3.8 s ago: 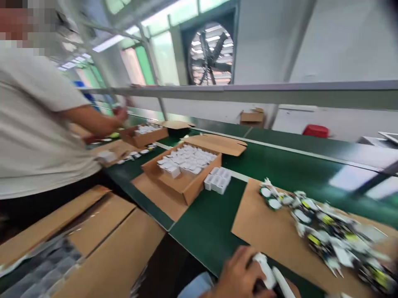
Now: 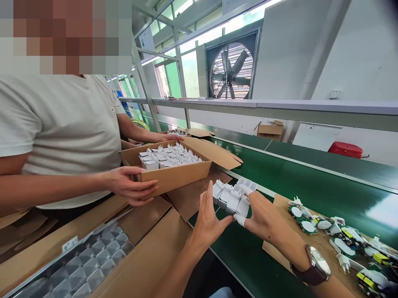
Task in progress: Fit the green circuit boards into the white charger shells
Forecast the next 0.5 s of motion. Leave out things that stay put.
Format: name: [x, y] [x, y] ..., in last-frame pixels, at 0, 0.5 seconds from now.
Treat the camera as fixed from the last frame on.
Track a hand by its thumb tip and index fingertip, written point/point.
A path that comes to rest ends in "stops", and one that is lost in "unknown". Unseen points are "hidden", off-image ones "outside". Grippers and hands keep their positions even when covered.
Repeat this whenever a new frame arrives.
row of assembled white chargers: [231, 199] [234, 227]
left hand: [228, 215]/[210, 180] [231, 245]/[217, 206]
right hand: [249, 215]/[244, 210] [253, 244]/[246, 236]

